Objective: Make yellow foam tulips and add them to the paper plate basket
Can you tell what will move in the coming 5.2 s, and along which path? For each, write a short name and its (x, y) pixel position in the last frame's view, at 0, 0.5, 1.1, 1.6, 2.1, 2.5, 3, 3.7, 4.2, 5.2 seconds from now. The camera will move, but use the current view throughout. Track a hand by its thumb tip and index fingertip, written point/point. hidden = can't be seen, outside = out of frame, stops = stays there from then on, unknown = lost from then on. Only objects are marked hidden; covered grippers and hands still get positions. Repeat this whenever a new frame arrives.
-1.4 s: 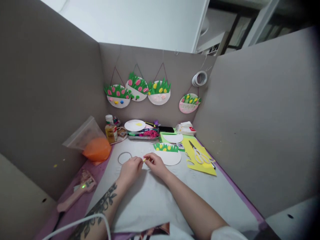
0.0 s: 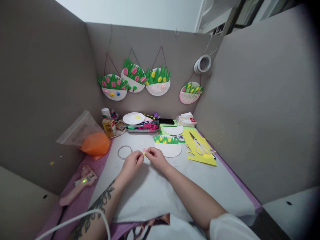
small yellow foam petal: (145, 155) (145, 154) (144, 154) (148, 152) (140, 161) (139, 161) (139, 163) (138, 164) (139, 164) (142, 154)
left hand: (143, 157)/(143, 161) (142, 156)/(142, 160) (143, 157)/(143, 160) (137, 153)/(138, 156) (128, 158)/(129, 157) (132, 162)/(138, 162) (136, 167)/(137, 162) (137, 165)/(137, 161) (137, 165)/(136, 161) (141, 156)/(141, 159)
right hand: (146, 154)/(147, 156) (150, 149)/(148, 152) (147, 153)/(148, 155) (150, 150)/(151, 152) (142, 156)/(141, 159) (140, 156)/(139, 159) (139, 157)/(139, 159) (139, 158)/(138, 160) (141, 162)/(140, 160) (145, 152)/(144, 150)

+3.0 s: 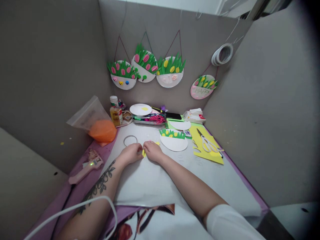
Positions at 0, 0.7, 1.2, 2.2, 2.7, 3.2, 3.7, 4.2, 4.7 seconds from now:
small yellow foam petal: (143, 153) (143, 153) (144, 153) (148, 144) stops
left hand: (141, 156)/(142, 151) (141, 154)/(142, 151) (141, 154)/(141, 151) (147, 146)/(146, 149) (148, 146)/(148, 147) (148, 146)/(148, 148) (147, 145)/(148, 148) stops
right hand: (144, 147)/(144, 149) (144, 148)/(143, 150) (146, 152)/(145, 150) (151, 142)/(151, 140) (151, 144)/(148, 140) (151, 144)/(148, 140) (152, 144)/(148, 142) (152, 143)/(150, 138) (151, 143)/(150, 142)

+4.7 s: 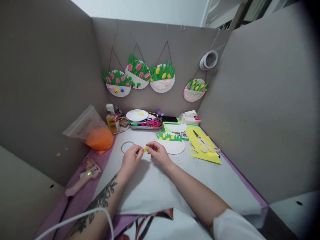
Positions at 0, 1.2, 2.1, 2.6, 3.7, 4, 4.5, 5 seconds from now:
thin roll of tape: (127, 147) (127, 147) (128, 148) (137, 143) (144, 147) (143, 147) (142, 146) (127, 147)
small yellow foam petal: (145, 150) (145, 148) (149, 148) stops
left hand: (142, 150)/(143, 153) (141, 150)/(141, 153) (127, 153)/(128, 153) (136, 148)/(136, 149) (145, 154)/(145, 153) (144, 153)/(146, 153) (140, 150)/(142, 151) (132, 149)/(131, 151)
right hand: (148, 148)/(147, 147) (151, 146)/(151, 149) (144, 157)/(143, 157) (148, 148)/(146, 143) (150, 153)/(145, 153) (149, 152)/(146, 151) (150, 150)/(148, 151) (157, 145)/(154, 140)

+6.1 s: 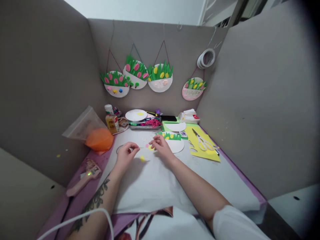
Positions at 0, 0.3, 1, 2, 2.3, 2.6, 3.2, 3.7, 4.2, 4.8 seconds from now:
small yellow foam petal: (150, 148) (143, 148) stops
left hand: (138, 149)/(138, 150) (140, 152)/(142, 152) (145, 151)/(146, 151) (142, 150)/(144, 153) stops
right hand: (154, 144)/(154, 140) (158, 138)/(159, 136) (148, 149)/(150, 144) (147, 150)/(148, 152) (147, 151)/(149, 152) (147, 151)/(148, 152) (147, 151)/(148, 153) (147, 150)/(146, 152) (147, 150)/(147, 150) (148, 149)/(149, 150)

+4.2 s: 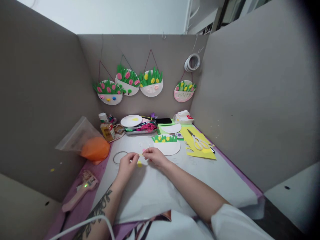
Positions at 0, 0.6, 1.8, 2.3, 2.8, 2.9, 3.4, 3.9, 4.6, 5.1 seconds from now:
small yellow foam petal: (141, 155) (141, 155) (138, 154) (141, 152) (141, 153) (141, 153) (141, 152) (140, 152) (141, 158) (147, 152)
left hand: (138, 155)/(139, 159) (138, 157)/(139, 159) (136, 155)/(137, 158) (138, 155)/(139, 157) (138, 155)/(140, 158) (138, 155)/(140, 158) (139, 156)/(140, 157) (138, 157)/(139, 158) (139, 159)/(141, 160) (142, 167)/(141, 162)
right hand: (143, 155)/(143, 156) (144, 154)/(145, 155) (154, 145)/(152, 148) (144, 153)/(143, 152) (145, 152)/(144, 152) (145, 153)/(143, 152) (143, 154)/(143, 155) (143, 153)/(142, 155) (144, 153)/(144, 154) (147, 147)/(147, 149)

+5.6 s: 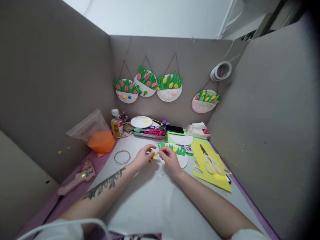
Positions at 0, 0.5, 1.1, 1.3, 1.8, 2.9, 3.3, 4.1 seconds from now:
left hand: (154, 153)/(155, 149) (154, 154)/(152, 151) (153, 156)/(152, 154) stops

